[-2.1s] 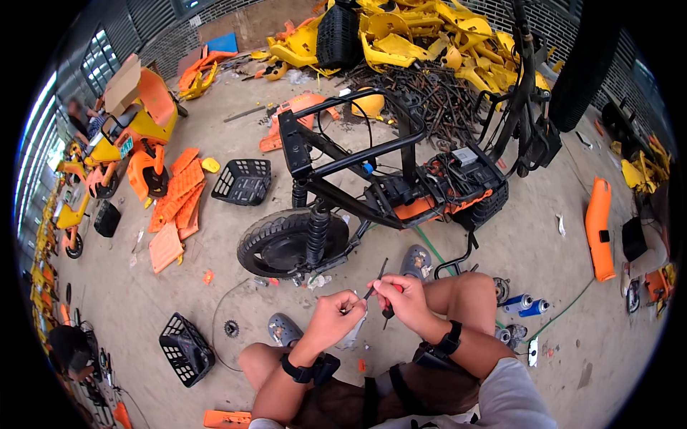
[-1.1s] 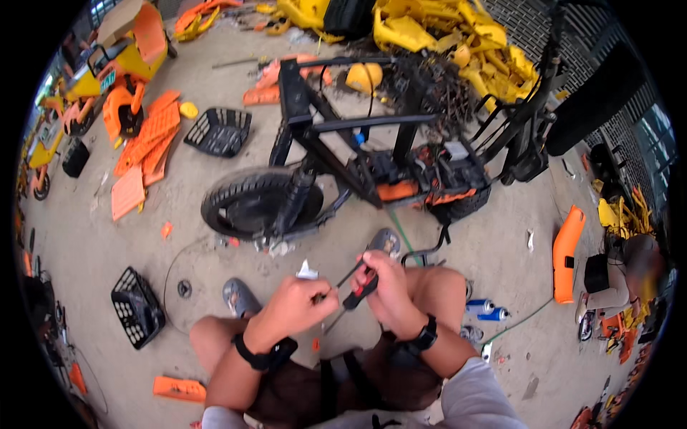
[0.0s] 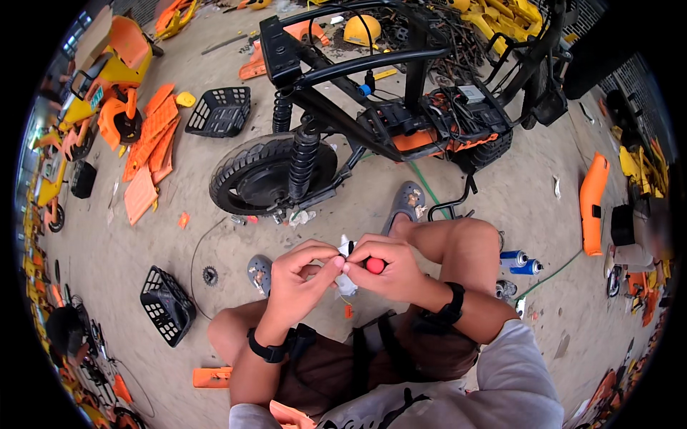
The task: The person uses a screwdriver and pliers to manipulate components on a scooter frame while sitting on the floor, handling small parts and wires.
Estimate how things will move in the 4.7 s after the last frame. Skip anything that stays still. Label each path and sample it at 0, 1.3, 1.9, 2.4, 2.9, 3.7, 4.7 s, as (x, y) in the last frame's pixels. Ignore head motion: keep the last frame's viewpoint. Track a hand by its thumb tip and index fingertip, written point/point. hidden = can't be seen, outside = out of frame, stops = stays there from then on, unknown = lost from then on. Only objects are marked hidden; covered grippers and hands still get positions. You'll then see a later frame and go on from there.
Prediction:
red and black screwdriver: (372, 265) (374, 288) (377, 279) (374, 278) (375, 277) (371, 251) (378, 246)
white plate component with black wire: (346, 277) (341, 270) (350, 273) (342, 284) (343, 274) (355, 274) (358, 267)
left hand: (340, 262)/(344, 257) (343, 248)/(345, 248) (354, 247)/(355, 244) (349, 241)/(354, 237) (355, 247)/(354, 236) (344, 260)/(344, 251) (352, 254)/(349, 249)
right hand: (348, 269)/(350, 265) (352, 246)/(347, 259) (360, 243)/(364, 253) (361, 235)/(360, 247) (361, 234)/(361, 246) (347, 251)/(350, 256) (355, 249)/(353, 247)

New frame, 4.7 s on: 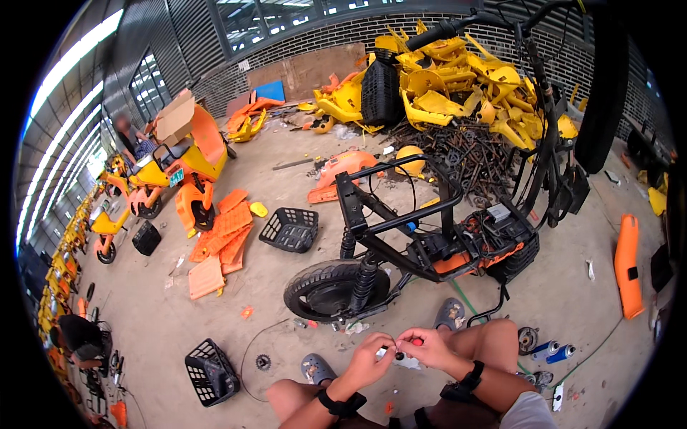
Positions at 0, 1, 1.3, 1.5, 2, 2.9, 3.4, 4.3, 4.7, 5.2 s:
red and black screwdriver: (416, 342) (411, 375) (417, 379) (417, 381) (416, 370) (417, 375) (412, 375) (404, 374) (413, 368) (415, 367)
white plate component with black wire: (399, 356) (391, 359) (352, 355) (383, 354) (344, 361) (389, 362) (392, 364) (364, 374) (372, 379) (383, 377)
left hand: (395, 346)/(394, 342) (398, 348)/(397, 348) (403, 348)/(399, 346) (401, 352)/(399, 349) (393, 347)/(392, 348) (396, 348)/(396, 356) (398, 345)/(403, 338) (392, 341)/(393, 337) (398, 335)/(397, 330) (399, 337)/(400, 330)
right hand: (398, 344)/(397, 343) (403, 340)/(406, 345) (409, 339)/(413, 344) (407, 342)/(409, 349) (401, 339)/(398, 344) (405, 345)/(399, 349) (407, 337)/(407, 344) (396, 331)/(399, 338) (410, 327)/(407, 332) (411, 328)/(411, 335)

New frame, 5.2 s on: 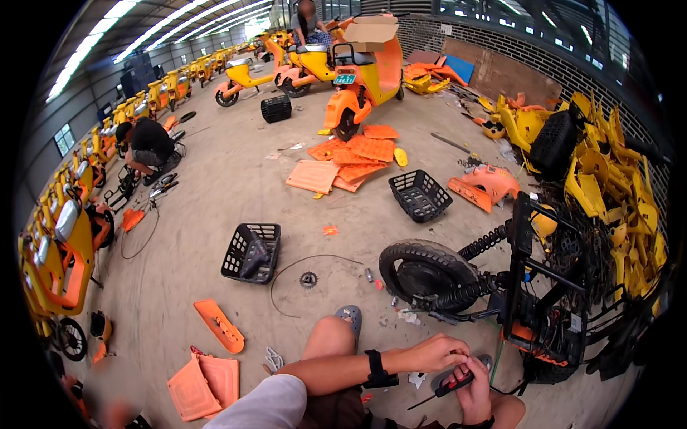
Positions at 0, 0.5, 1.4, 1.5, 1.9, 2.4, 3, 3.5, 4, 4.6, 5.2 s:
red and black screwdriver: (444, 389) (437, 389) (485, 373) (484, 372) (457, 373) (449, 379) (444, 387) (497, 365) (484, 368) (485, 361) (473, 351)
white plate component with black wire: (418, 379) (399, 375) (439, 357) (443, 355) (439, 358) (431, 368) (440, 365) (434, 352) (430, 353) (448, 350) (443, 366)
left hand: (465, 358)/(468, 353) (458, 359)/(468, 352) (443, 338)/(453, 328) (444, 337)/(456, 324) (450, 350)/(459, 344) (448, 360)/(457, 350) (451, 357)/(457, 351) (444, 347)/(448, 341) (437, 344)/(444, 338) (444, 342)/(449, 337) (444, 332)/(446, 330)
right hand: (472, 357)/(467, 362) (469, 355)/(464, 357) (539, 357)/(528, 355) (521, 353)/(512, 353) (459, 353)/(455, 350) (458, 354)/(449, 354) (462, 352)/(456, 360) (534, 360)/(536, 347) (525, 358)/(511, 364) (521, 356)/(508, 360) (500, 348)/(489, 352)

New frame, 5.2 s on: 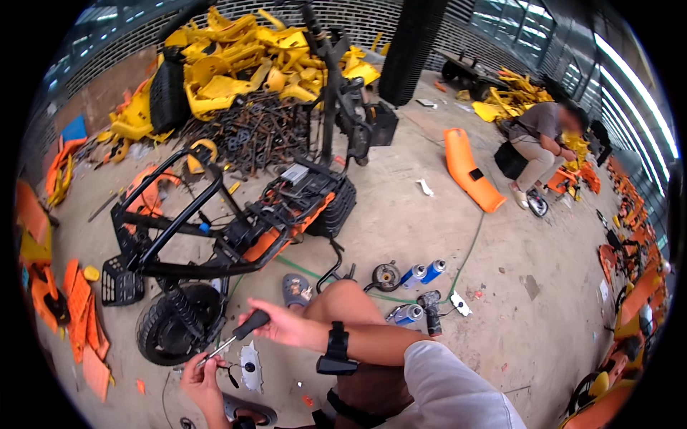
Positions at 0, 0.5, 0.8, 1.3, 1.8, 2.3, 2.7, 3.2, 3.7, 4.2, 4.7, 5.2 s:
red and black screwdriver: (243, 330) (231, 352) (242, 369) (250, 367) (226, 326) (220, 324) (220, 321) (197, 304) (202, 306) (200, 305) (203, 296) (204, 300)
white plate component with black wire: (250, 367) (239, 370) (207, 372) (193, 366) (201, 382) (241, 372) (208, 387) (217, 370) (195, 397) (210, 373) (205, 400) (215, 355)
left hand: (211, 360)/(209, 356) (206, 377)/(201, 369) (216, 384)/(208, 380) (207, 382)/(202, 377) (210, 378)/(207, 376) (218, 374)/(216, 371) (214, 373)/(212, 370) (210, 362)/(207, 359) (215, 363)/(211, 361) (214, 371)/(210, 368) (216, 362)/(215, 362) (218, 356)/(217, 355)
right hand: (251, 298)/(252, 310) (231, 330)/(235, 342) (243, 370)/(243, 367) (253, 381)/(259, 373) (223, 328)/(225, 341) (214, 326)/(215, 339) (215, 320)/(215, 332) (189, 292)/(189, 308) (183, 290)/(197, 309) (181, 289)/(200, 305) (192, 297)/(200, 302) (190, 298)/(199, 301)

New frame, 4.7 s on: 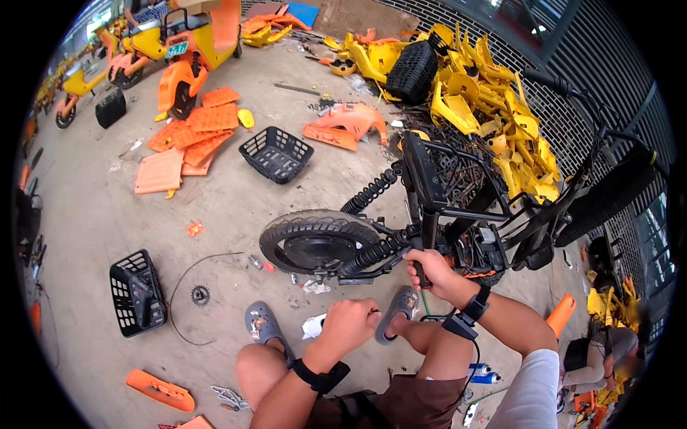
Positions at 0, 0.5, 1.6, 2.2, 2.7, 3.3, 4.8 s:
red and black screwdriver: (419, 264) (421, 268) (415, 290) (406, 300) (402, 287) (391, 296) (342, 322)
white plate component with black wire: (316, 326) (374, 307) hidden (391, 301) (387, 306) (356, 299) (354, 302)
left hand: (376, 313)/(372, 311) (379, 310)/(375, 307) (399, 288)/(404, 287) (393, 283)/(389, 276) (388, 282)/(387, 279) (350, 294)/(348, 289) (317, 279)/(317, 271)
right hand: (407, 255)/(411, 264) (410, 256)/(415, 264) (412, 274)/(405, 292) (408, 264)/(401, 298) (403, 266)/(390, 286) (381, 297)/(377, 318) (345, 327)/(336, 343)

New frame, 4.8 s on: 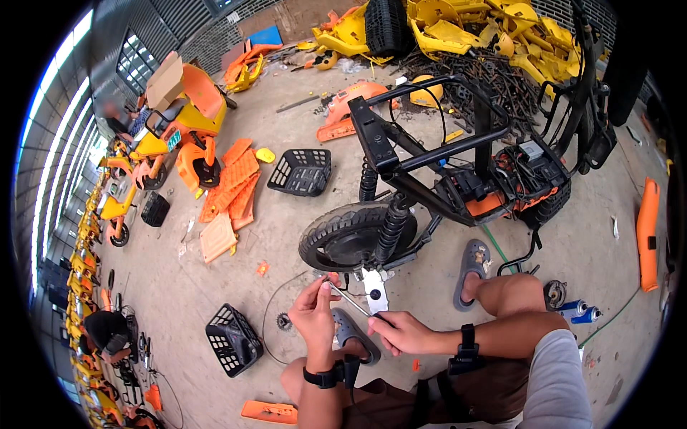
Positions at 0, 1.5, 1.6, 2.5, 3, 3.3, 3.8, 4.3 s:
red and black screwdriver: (371, 315) (370, 306) (372, 307) (372, 310) (372, 310) (375, 310) (404, 299) (434, 259)
white plate component with black wire: (375, 293) (350, 308) (353, 306) (355, 308) (373, 295) (359, 303) (386, 282) (415, 301)
left hand: (327, 283)/(328, 275) (330, 283)/(331, 278) (330, 283)/(332, 278) (332, 286)/(332, 281) (330, 285)/(330, 281) (332, 280)/(332, 275) (356, 271)/(358, 263) (415, 265)/(417, 258)
right hand: (371, 320)/(374, 336) (377, 311)/(379, 327) (377, 311)/(379, 327) (375, 314)/(380, 331) (374, 314)/(380, 331) (375, 312)/(378, 329) (401, 299)/(398, 311) (423, 263)/(420, 265)

